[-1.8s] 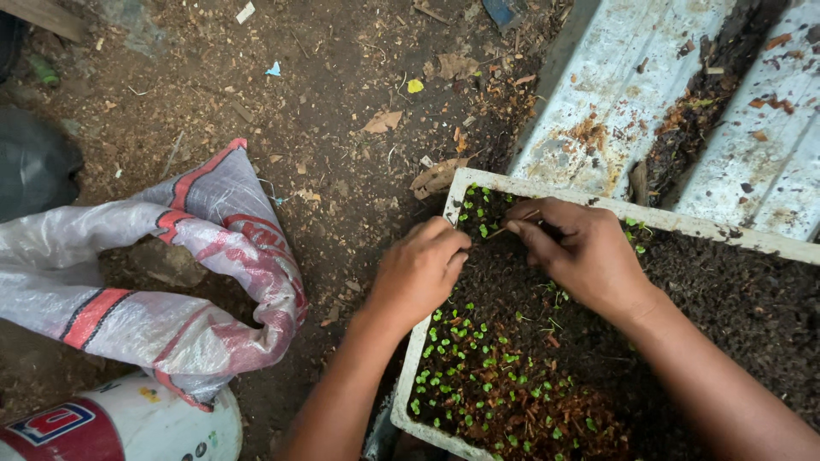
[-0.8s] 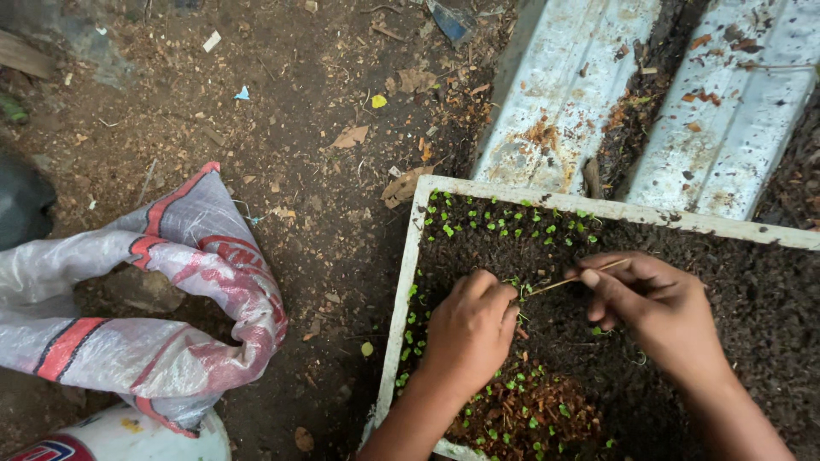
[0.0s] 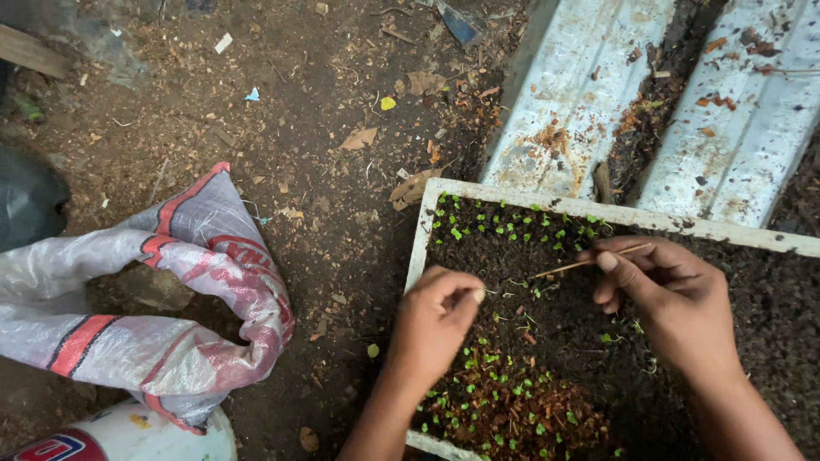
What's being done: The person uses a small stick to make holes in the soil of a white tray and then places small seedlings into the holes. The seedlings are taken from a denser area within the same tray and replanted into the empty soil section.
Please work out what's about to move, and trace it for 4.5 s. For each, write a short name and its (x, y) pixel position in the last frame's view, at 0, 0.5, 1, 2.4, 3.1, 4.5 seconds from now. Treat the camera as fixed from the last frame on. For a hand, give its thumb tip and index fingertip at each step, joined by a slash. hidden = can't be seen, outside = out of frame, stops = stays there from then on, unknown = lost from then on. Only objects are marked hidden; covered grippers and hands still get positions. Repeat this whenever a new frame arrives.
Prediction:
thin wooden stick: (587, 262) (529, 226) (516, 219) (529, 224) (601, 285) (610, 274)
small green seedling: (489, 292) (468, 257) hidden (476, 240) hidden hidden
left hand: (478, 300)/(481, 290) (460, 254)/(456, 261) (458, 237)/(453, 241) (454, 282)/(451, 278) (533, 309)/(523, 295) (540, 301)/(533, 297)
right hand: (603, 259)/(594, 255) (541, 224)/(532, 219) (525, 214)/(515, 213) (550, 227)/(546, 219) (616, 288)/(611, 276) (631, 270)/(625, 267)

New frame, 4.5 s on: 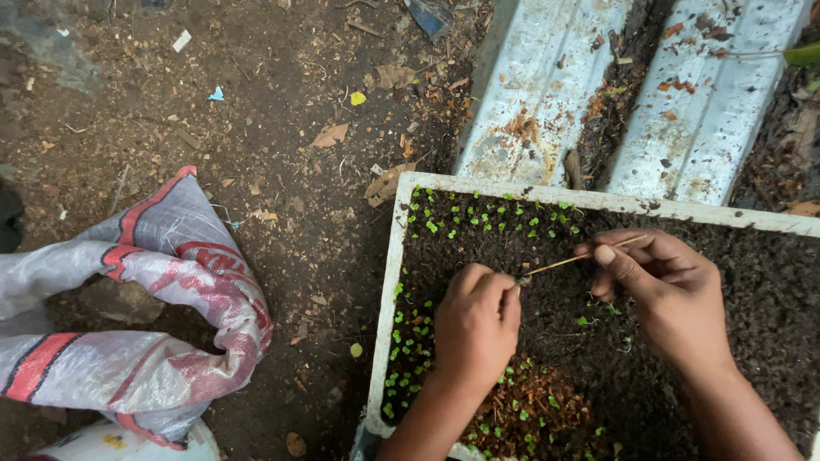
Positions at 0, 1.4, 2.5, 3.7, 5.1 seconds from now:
thin wooden stick: (580, 257) (514, 211) (524, 222) (542, 234) (508, 218)
small green seedling: (523, 280) (465, 239) (463, 231) hidden hidden
left hand: (516, 289)/(509, 285) (453, 231)/(446, 239) (436, 291)/(433, 286) (454, 269)/(453, 261) (457, 247)/(455, 238)
right hand: (600, 252)/(594, 250) (528, 204)/(521, 198) (535, 229)/(538, 215) (556, 232)/(549, 225) (516, 222)/(511, 209)

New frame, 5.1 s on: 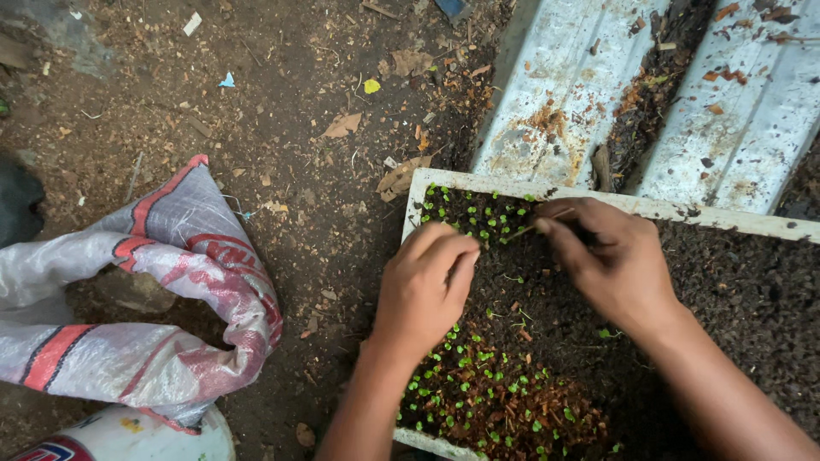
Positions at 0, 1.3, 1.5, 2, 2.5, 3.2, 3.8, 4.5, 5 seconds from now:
thin wooden stick: (533, 227) (555, 267) (572, 253) (601, 250) (568, 284) (601, 240) (574, 225) (563, 229) (590, 248)
small green seedling: hidden hidden hidden (518, 315) (524, 318) (500, 260) (518, 245) (521, 243) hidden
left hand: (477, 255)/(474, 245) (504, 298)/(499, 287) (490, 299)/(491, 289) (468, 214)/(459, 209) (518, 324)/(511, 307) (491, 262)/(490, 256) (504, 240)/(500, 245) (496, 244)/(496, 244) (480, 318)/(478, 306)
right hand: (542, 231)/(537, 217) (570, 264)/(560, 260) (586, 254)/(579, 243) (616, 247)/(609, 236) (580, 282)/(573, 274) (614, 240)/(607, 232) (587, 222)/(579, 217) (571, 230)/(566, 225) (608, 247)/(600, 237)

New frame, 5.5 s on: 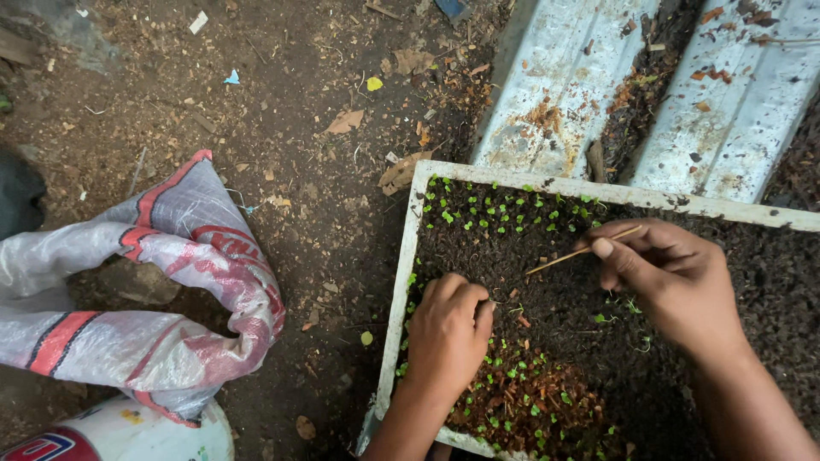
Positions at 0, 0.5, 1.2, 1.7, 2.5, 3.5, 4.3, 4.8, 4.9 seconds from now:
thin wooden stick: (583, 251) (603, 218) (589, 216) (573, 219) (640, 217) (614, 221) (632, 232) (622, 232) (617, 230)
left hand: (490, 307)/(484, 294) (509, 258)/(504, 254) (530, 221)/(520, 230) (509, 250)/(508, 241) (511, 297)/(507, 305) (553, 229)/(543, 240) (504, 306)/(510, 293) (511, 314)/(517, 301) (512, 313)/(518, 301)
right hand: (599, 249)/(593, 241) (621, 211)/(614, 210) (603, 212)/(599, 206) (583, 222)/(581, 212) (660, 211)/(656, 210) (630, 215)/(625, 216) (647, 228)/(648, 225) (636, 228)/(635, 226) (630, 229)/(628, 226)

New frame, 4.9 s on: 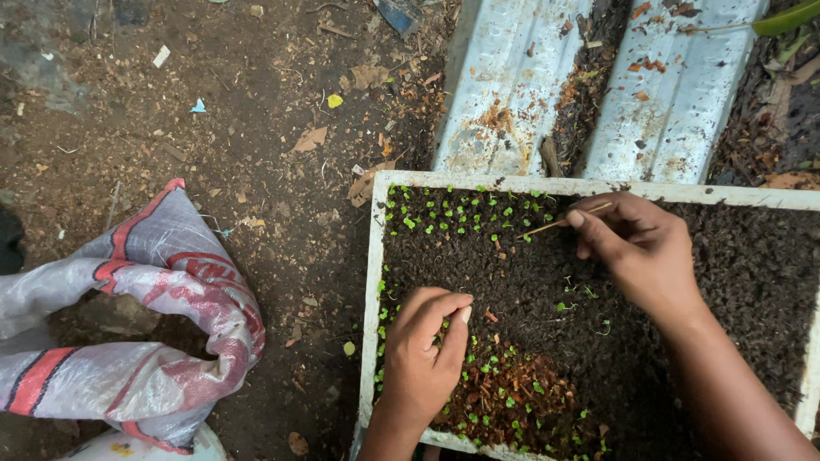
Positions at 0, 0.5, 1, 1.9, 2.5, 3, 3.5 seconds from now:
thin wooden stick: (562, 222) (577, 214) (565, 219) (586, 224) (629, 261) stops
left hand: (465, 310)/(471, 298) (467, 312)/(472, 299) (469, 312)/(474, 299) (480, 312)/(484, 303) (559, 291)/(561, 274) (560, 291)/(558, 279) (564, 292)/(560, 288)
right hand: (573, 219)/(572, 217) (589, 213)/(590, 210) (576, 216)/(576, 214) (594, 233)/(597, 220) (642, 259)/(642, 253) stops

